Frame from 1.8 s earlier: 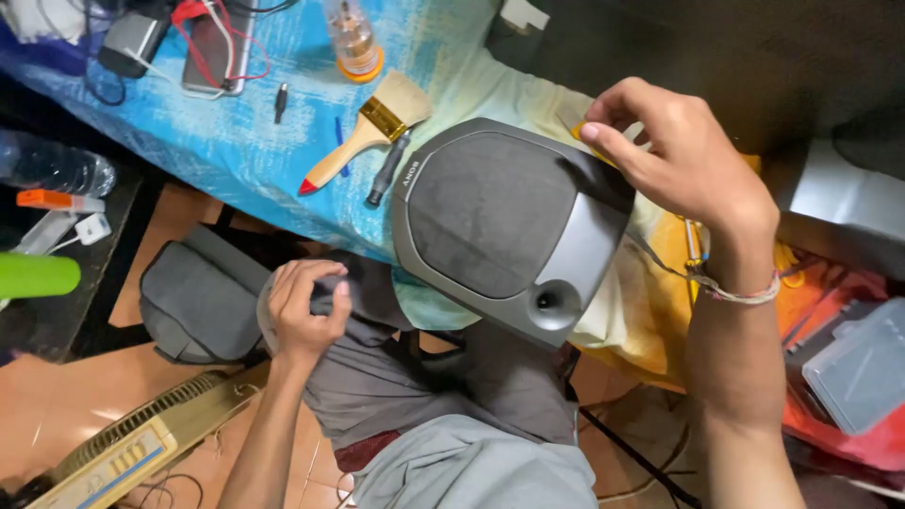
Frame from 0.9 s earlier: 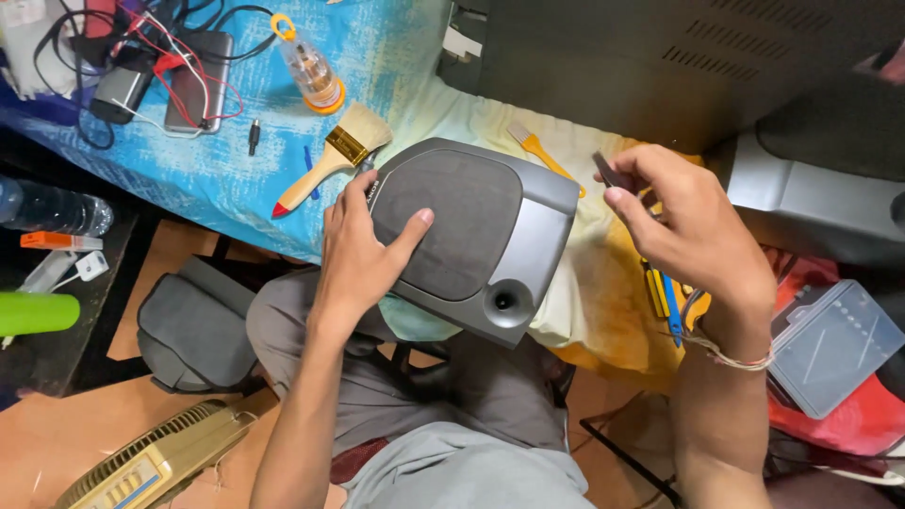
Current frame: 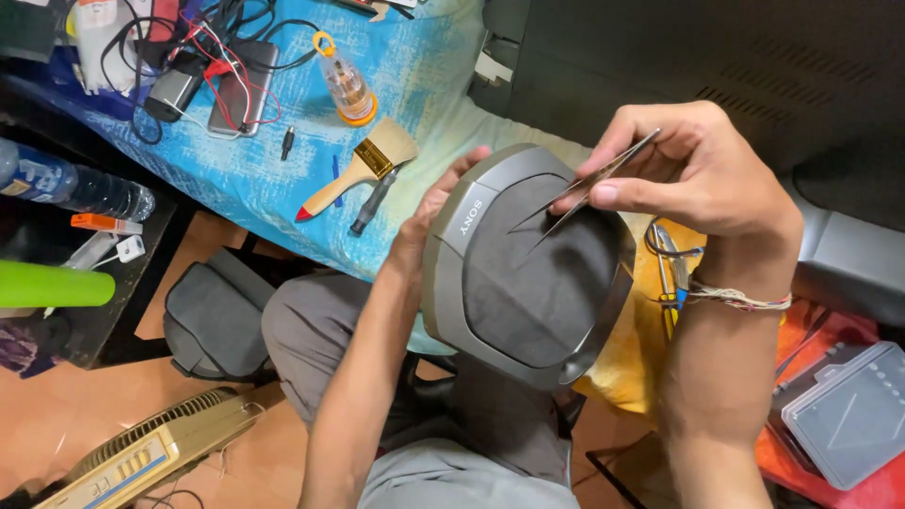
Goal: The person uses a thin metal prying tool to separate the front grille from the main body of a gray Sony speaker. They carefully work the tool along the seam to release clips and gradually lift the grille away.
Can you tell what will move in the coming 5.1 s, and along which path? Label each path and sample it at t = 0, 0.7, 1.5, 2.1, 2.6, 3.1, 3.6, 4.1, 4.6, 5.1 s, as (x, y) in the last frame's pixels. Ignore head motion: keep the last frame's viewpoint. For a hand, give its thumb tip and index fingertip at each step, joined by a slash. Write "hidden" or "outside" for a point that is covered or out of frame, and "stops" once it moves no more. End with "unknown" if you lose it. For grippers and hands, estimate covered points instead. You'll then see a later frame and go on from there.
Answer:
gray Sony speaker: (527, 264) (525, 259) (514, 262) (521, 263) (530, 255) (537, 250) (543, 251) (533, 245) (529, 275) (522, 299)
metal tweezers: (587, 191) (560, 173) (512, 220) (497, 184) (457, 303) (443, 308) (445, 271) (469, 328) (460, 385) (437, 407)
left hand: (448, 210)/(487, 153) (437, 214)/(455, 184) (402, 246)/(413, 233) (405, 252)/(413, 247) (399, 250)/(405, 253) (397, 258)/(403, 266) (395, 257)/(403, 271) (409, 237)/(421, 264) (351, 279)/(448, 255) (377, 275)/(430, 264)
right hand: (591, 197)/(591, 182) (533, 190)/(546, 164) (474, 233)/(505, 212) (476, 199)/(516, 147) (444, 271)/(453, 275) (435, 314)/(442, 314) (448, 280)/(451, 275) (450, 315)/(456, 305) (447, 336)/(457, 338) (428, 352)/(433, 354)

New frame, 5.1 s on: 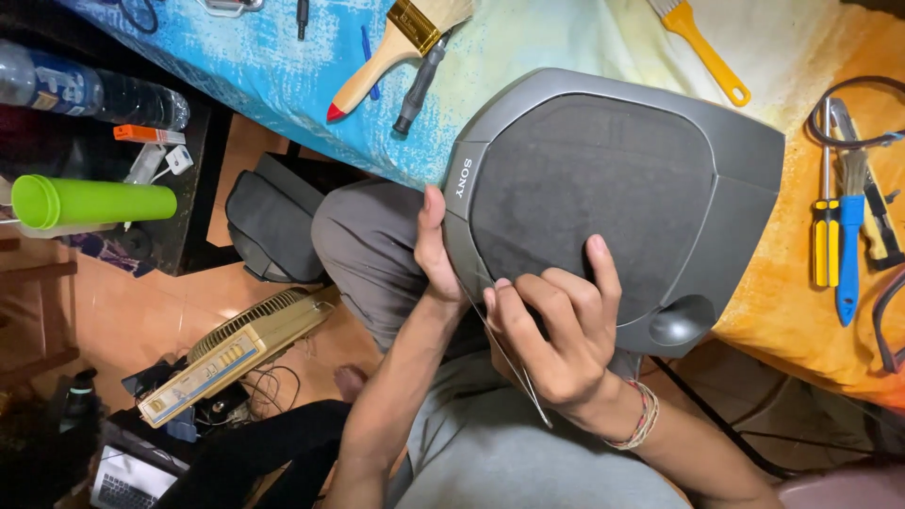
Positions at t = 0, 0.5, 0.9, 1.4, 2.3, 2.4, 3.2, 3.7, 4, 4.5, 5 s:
gray Sony speaker: (608, 209) (615, 211) (613, 215) (613, 219) (614, 230) (616, 234) (602, 228) (609, 238) (609, 238) (607, 242) (608, 233)
metal tweezers: (509, 356) (533, 386) (549, 392) (544, 389) (599, 386) (600, 386) (559, 418) (541, 409) (561, 420) (538, 406) (561, 416)
left hand: (428, 188)/(492, 171) (438, 218)/(518, 191) (436, 223)/(520, 194) (429, 241)/(511, 210) (498, 275)/(478, 188) (521, 281)/(498, 192) (438, 237)/(427, 185) (426, 234)/(480, 198) (430, 232)/(479, 199) (426, 229)/(474, 197) (427, 197)/(474, 188)
right hand: (496, 292)/(502, 293) (517, 324)/(523, 320) (528, 328)/(534, 328) (527, 324)/(528, 325) (562, 326)/(568, 330) (567, 327)/(572, 334) (532, 355)/(537, 356) (510, 331)/(514, 326) (538, 353)/(537, 351) (513, 340)/(521, 342) (537, 353)/(548, 361)

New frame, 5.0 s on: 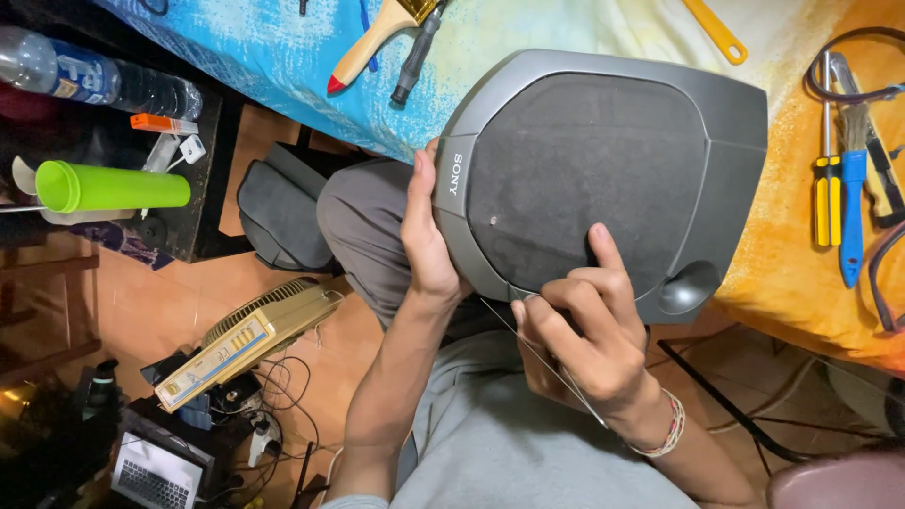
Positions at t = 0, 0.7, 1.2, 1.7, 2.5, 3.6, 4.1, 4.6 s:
gray Sony speaker: (597, 184) (608, 187) (606, 194) (603, 196) (607, 197) (607, 201) (611, 209) (603, 208)
metal tweezers: (549, 362) (558, 373) (567, 367) (565, 364) (552, 355) (563, 367) (535, 381) (553, 387)
left hand: (419, 152)/(464, 143) (426, 171)/(477, 158) (430, 199)/(466, 185) (432, 207)/(468, 181) (480, 259)/(479, 177) (470, 233)/(472, 185) (468, 253)/(476, 208) (460, 252)/(468, 207)
right hand: (525, 301)/(537, 310) (531, 302)/(535, 307) (525, 302)/(527, 302) (529, 304)/(532, 307) (525, 295)/(529, 303) (529, 302)/(532, 305) (514, 313)/(522, 324) (529, 321)/(535, 334)

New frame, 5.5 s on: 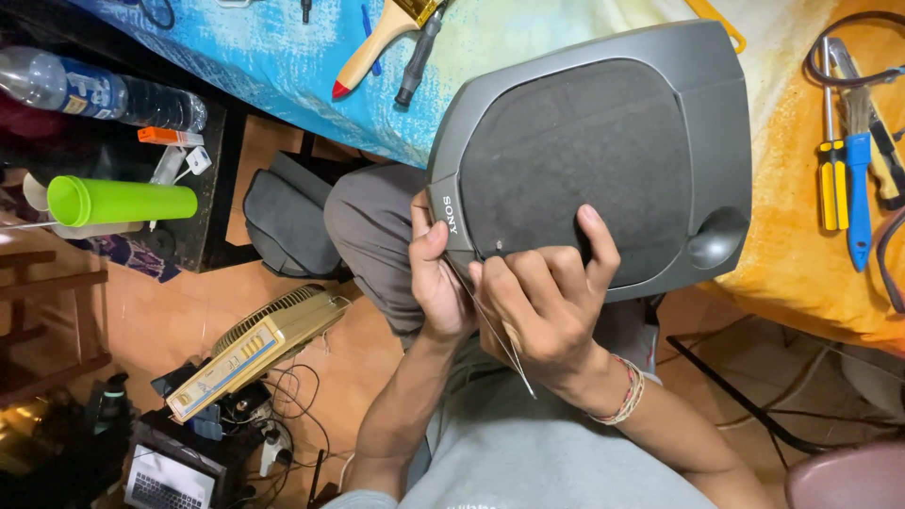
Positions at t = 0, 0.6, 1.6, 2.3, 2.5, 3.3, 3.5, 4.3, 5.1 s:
metal tweezers: (495, 328) (524, 349) (545, 364) (517, 370) (509, 362) (527, 371) (515, 361) (528, 370) (523, 377)
left hand: (436, 226)/(443, 194) (447, 247)/(450, 207) (441, 264)/(439, 213) (439, 217)/(442, 145) (441, 225)/(446, 156) (435, 235)/(428, 167) (433, 241)/(429, 173) (427, 241)/(421, 183) (435, 255)/(429, 170)
right hand: (483, 265)/(493, 277) (506, 286)/(519, 300) (518, 300)/(531, 302) (496, 294)/(515, 317) (490, 288)/(507, 315) (507, 302)/(522, 319) (489, 284)/(505, 303) (502, 304)/(515, 309) (491, 300)/(511, 311)

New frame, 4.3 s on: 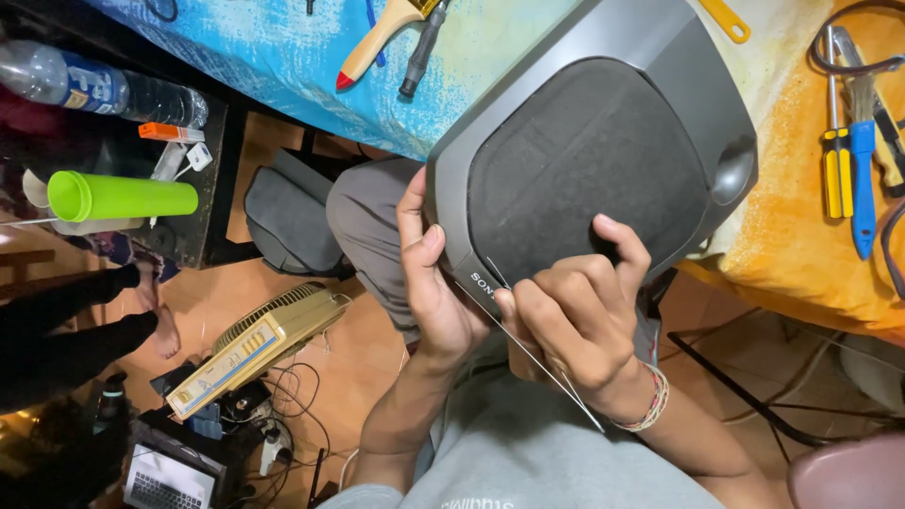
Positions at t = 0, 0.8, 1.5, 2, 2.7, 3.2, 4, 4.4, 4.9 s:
metal tweezers: (534, 355) (530, 361) (540, 362) (530, 353) (524, 353) (536, 356) (553, 363) (532, 349) (577, 344)
left hand: (432, 230)/(424, 173) (440, 241)/(434, 158) (443, 221)/(443, 193) (443, 232)/(438, 203) (446, 234)/(436, 161) (451, 242)/(440, 175) (445, 239)/(447, 192) stops
right hand: (508, 289)/(521, 295) (498, 285)/(517, 297) (508, 295)/(528, 310) (507, 276)/(523, 299) (511, 284)/(533, 316) (518, 287)/(546, 323) (531, 295)/(557, 329) (518, 273)/(545, 315) (564, 286)/(565, 294)

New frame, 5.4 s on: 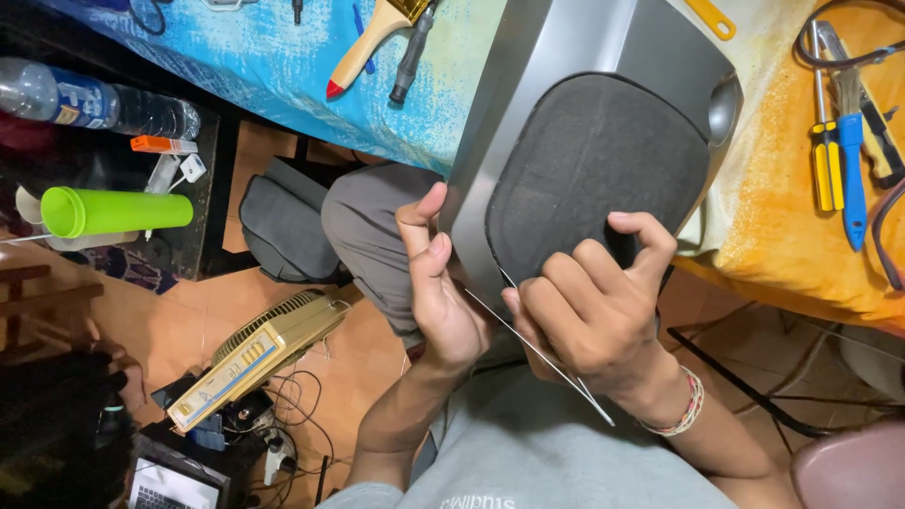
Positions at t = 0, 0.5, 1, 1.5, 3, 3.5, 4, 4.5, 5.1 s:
metal tweezers: (543, 353) (584, 354) (539, 348) (556, 348) (529, 335) (553, 322) (550, 345) (571, 346) (563, 341)
left hand: (438, 242)/(437, 199) (437, 235)/(438, 196) (437, 236)/(440, 195) (439, 241)/(437, 199) (454, 182)/(467, 134) (461, 215)/(468, 161) (468, 218)/(473, 161) (467, 217)/(477, 165) (470, 215)/(479, 157)
right hand: (516, 284)/(553, 317) (565, 298)/(563, 306) (509, 279)/(543, 302) (521, 283)/(548, 306) (501, 275)/(526, 292) (527, 254)/(538, 279) (519, 277)/(549, 302) (538, 286)/(550, 300) (534, 280)/(547, 291)

